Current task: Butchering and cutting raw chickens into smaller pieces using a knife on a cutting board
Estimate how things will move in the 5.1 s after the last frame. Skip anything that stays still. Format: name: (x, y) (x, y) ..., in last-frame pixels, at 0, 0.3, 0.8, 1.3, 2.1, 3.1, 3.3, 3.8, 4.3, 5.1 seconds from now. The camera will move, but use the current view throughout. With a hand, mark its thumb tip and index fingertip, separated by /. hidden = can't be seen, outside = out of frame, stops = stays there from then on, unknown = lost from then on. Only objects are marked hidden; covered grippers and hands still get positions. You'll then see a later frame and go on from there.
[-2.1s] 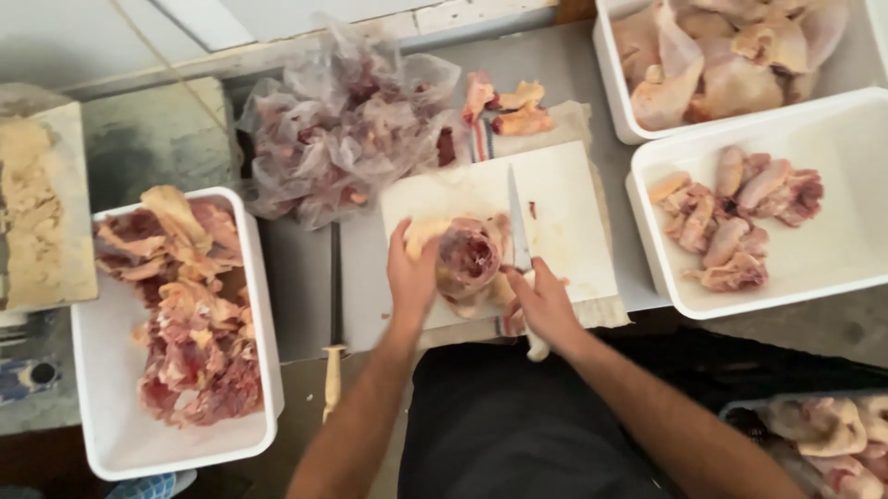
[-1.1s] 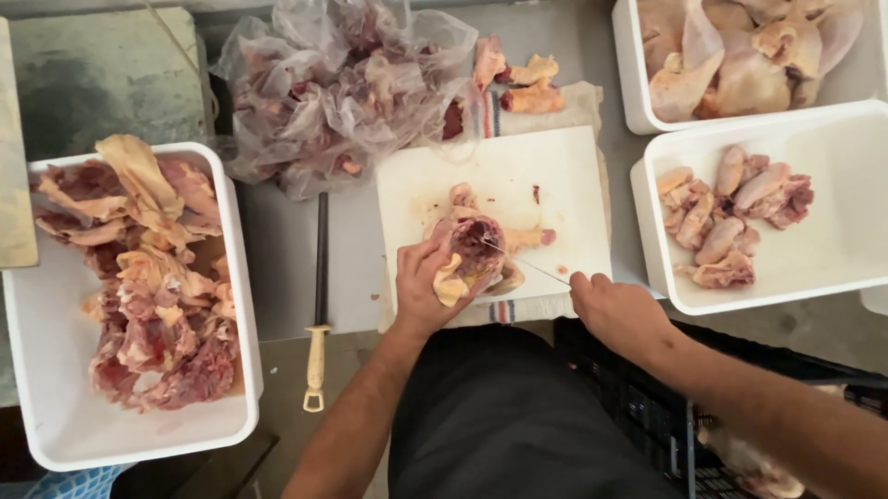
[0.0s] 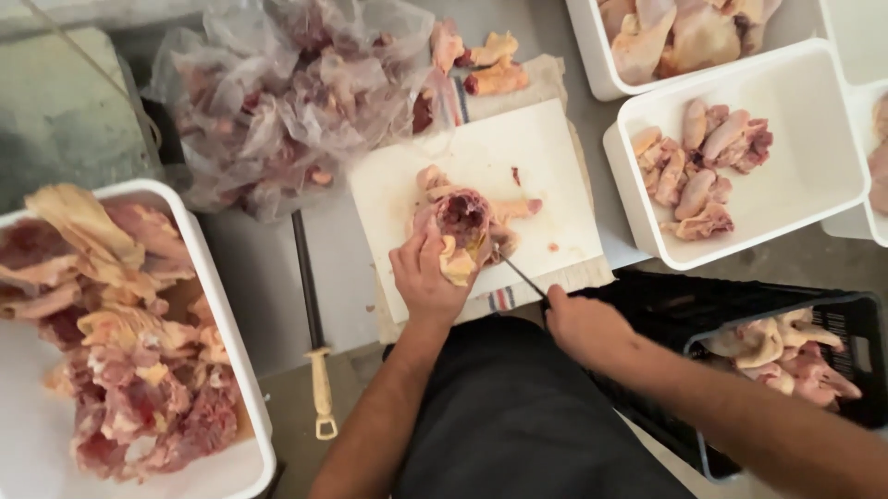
white-handled knife: (541, 292) (513, 250) (514, 256) (642, 307) (542, 244) (552, 258) (541, 278) (579, 313) (562, 268) (588, 274)
raw chicken carcass with breast: (462, 229) (453, 220) (463, 220) (451, 223) (513, 241) (527, 224) (520, 223) (510, 224) (520, 190) (507, 194)
left hand: (481, 251)/(438, 227) (473, 247)/(431, 224) (476, 244)/(432, 222) (527, 236)/(520, 238) (498, 198)/(483, 210) (513, 187)/(498, 208) (502, 173)/(493, 198) (466, 229)/(476, 192) (498, 218)/(490, 209) (482, 236)/(482, 222)
right hand: (548, 311)/(557, 306) (531, 264)/(534, 265) (539, 272)/(537, 274) (640, 330)/(651, 316) (537, 245)/(528, 241) (536, 258)/(532, 247) (531, 274)/(524, 257) (595, 333)/(606, 333) (561, 290)/(566, 286) (580, 297)/(587, 291)

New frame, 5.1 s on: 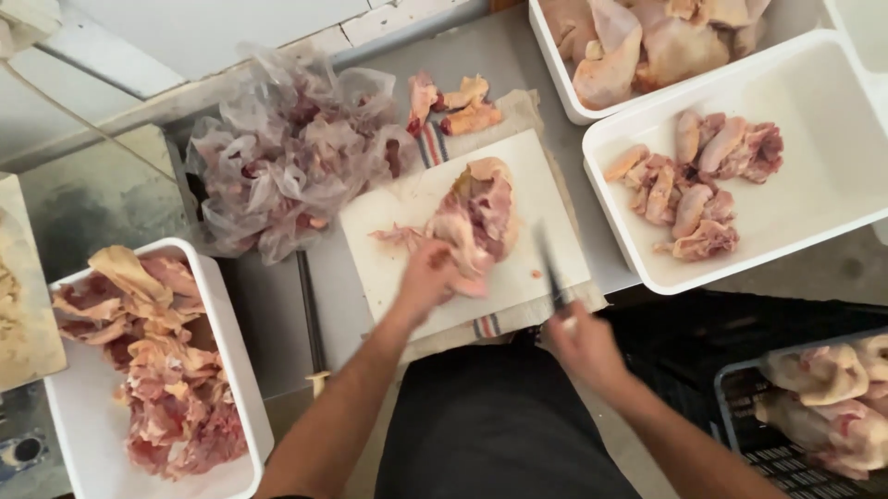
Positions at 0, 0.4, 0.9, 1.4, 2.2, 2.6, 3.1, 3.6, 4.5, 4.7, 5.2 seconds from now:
white-handled knife: (558, 297) (550, 199) (525, 220) (543, 258) (527, 267) (542, 259) (526, 294) (466, 282) (482, 298) (486, 302) (489, 302)
raw chicken carcass with breast: (475, 222) (489, 246) (495, 257) (495, 283) (471, 273) (460, 263) (467, 260) (464, 261) (462, 259) (467, 255) (478, 207)
left hand: (451, 263)/(453, 249) (441, 282)/(444, 272) (464, 258)/(451, 262) (462, 260)/(450, 269) (417, 263)/(434, 260) (415, 237)/(412, 246) (429, 206)/(422, 219) (389, 232)/(402, 237) (410, 270)/(376, 237) (425, 294)/(404, 253) (446, 288)/(427, 240)
right hand: (548, 320)/(560, 314) (527, 217)/(549, 198) (504, 250)/(535, 229) (523, 287)/(554, 273) (507, 258)/(513, 269) (539, 281)/(549, 265) (544, 316)/(531, 287) (476, 295)/(455, 262) (509, 336)/(487, 294) (518, 339)/(496, 304) (499, 322)/(492, 286)

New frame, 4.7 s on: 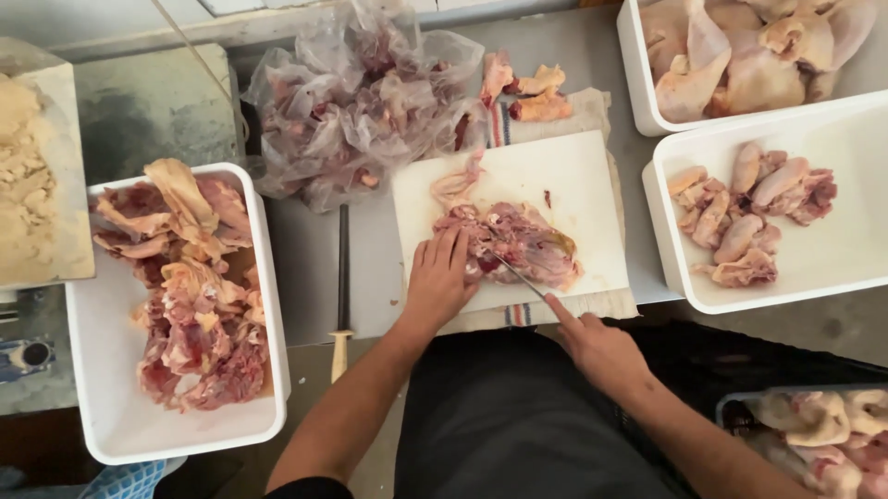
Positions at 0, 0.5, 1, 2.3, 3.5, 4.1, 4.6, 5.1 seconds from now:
white-handled knife: (538, 292) (546, 292) (526, 282) (539, 329) (481, 257) (501, 267) (508, 281) (552, 306)
raw chicken carcass with breast: (513, 245) (533, 200) (521, 195) (548, 177) stops
chicken wing piece with neck: hidden hidden hidden (463, 265) (455, 283) stops
chicken wing piece with back meat: hidden hidden hidden (471, 218) (491, 217) stops
left hand: (475, 274)/(466, 229) (495, 273)/(487, 222) (494, 288)/(483, 238) (448, 272)/(455, 243) (453, 262)/(449, 248) stops
right hand: (564, 333)/(549, 295) (555, 312)/(549, 277) (529, 308)/(526, 268) (561, 342)/(541, 307) (484, 279)/(504, 270) (509, 284)/(522, 273) (508, 287)/(520, 276) (566, 330)/(572, 309)

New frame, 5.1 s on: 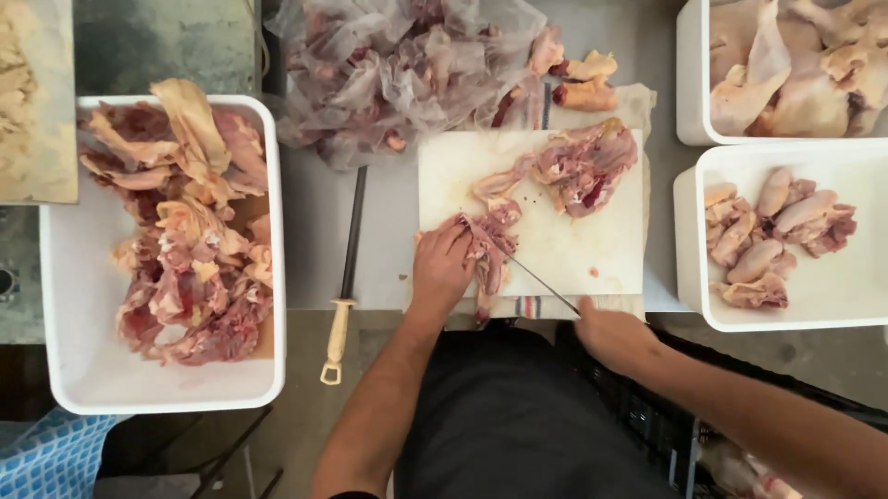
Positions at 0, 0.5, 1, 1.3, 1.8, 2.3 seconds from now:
white-handled knife: (566, 302) (537, 238) (555, 274) (517, 269) (508, 268) (513, 249)
chicken wing piece with neck: (480, 261) (477, 251) (484, 212) (476, 226) (486, 244) (498, 227)
left hand: (476, 248)/(472, 231) (463, 247)/(461, 214) (482, 269)/(475, 250) (467, 294)/(465, 274) (509, 208)/(492, 180) (508, 228)/(495, 199)
right hand: (579, 328)/(586, 308) (545, 260)/(554, 248) (559, 294)/(569, 279) (533, 285)/(534, 272) (513, 277)/(522, 269) (510, 277)/(519, 264)

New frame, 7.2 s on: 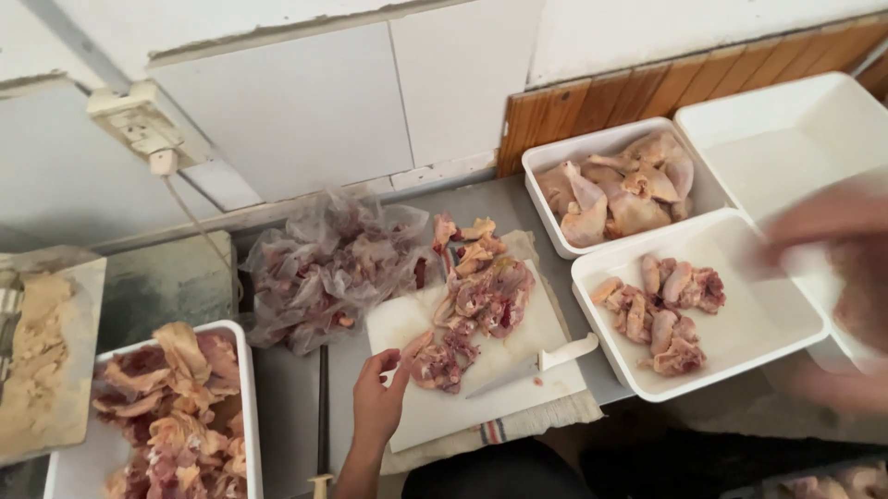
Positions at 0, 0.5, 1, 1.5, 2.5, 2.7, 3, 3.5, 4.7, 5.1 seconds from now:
white-handled knife: (534, 365) (537, 377) (588, 417) (646, 451) (548, 319) (567, 326) (555, 341) (528, 325) (499, 333) (535, 398)
raw chicken carcass with breast: (495, 295) (495, 295) (495, 295) (495, 295) (503, 308) (510, 328) (478, 334) (459, 343) (444, 344) (458, 345)
chicken wing piece with back meat: (441, 358) (448, 365) (445, 362) (434, 362) (673, 289) stops
left hand: (408, 367)/(400, 359) (431, 360)/(419, 353) (451, 344)/(444, 339) (442, 367)/(438, 352) (480, 283)/(472, 289) (496, 302)/(483, 326) (469, 345)/(457, 355) (460, 388)/(478, 370) (482, 313)/(477, 334) (467, 310)/(465, 333)
right hand: (697, 361)/(696, 266) (554, 382)/(546, 365) (591, 444)/(585, 421) (645, 481)/(640, 461) (529, 334)/(536, 315) (534, 330)/(534, 327) (525, 345)/(524, 349) (503, 335)/(506, 337) (504, 348)/(503, 323) (538, 414)/(533, 379)

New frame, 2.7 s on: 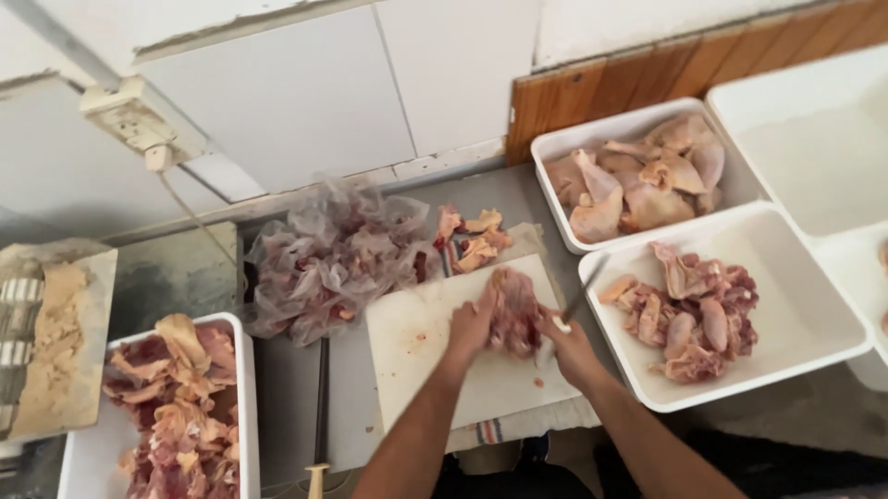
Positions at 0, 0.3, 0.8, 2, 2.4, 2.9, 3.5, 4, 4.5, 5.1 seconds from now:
white-handled knife: (566, 316) (549, 333) (524, 314) (489, 323) (521, 392) (517, 407) (510, 381) (499, 362) (487, 387) (481, 394)
raw chicken carcass with breast: (511, 313) (474, 320) (456, 327) (441, 328) (455, 330) (456, 330) (456, 330) (460, 333) (455, 336) (438, 344)
left hand: (494, 288)/(483, 310) (462, 333)/(449, 342) (454, 374)/(472, 357) (479, 299)/(473, 319) (464, 295)/(461, 318) (445, 292)/(451, 308) (452, 326)/(447, 323) (418, 318)/(414, 303) (427, 315)/(425, 313) (405, 308)/(404, 304)
right hand: (533, 318)/(535, 314) (520, 334)/(520, 337) (500, 322)/(504, 324) (495, 338)/(498, 310) (526, 407)/(526, 370) (526, 407)/(518, 374) (518, 388)/(507, 357) (506, 368)/(502, 339) (491, 398)/(483, 366) (491, 404)/(475, 375)

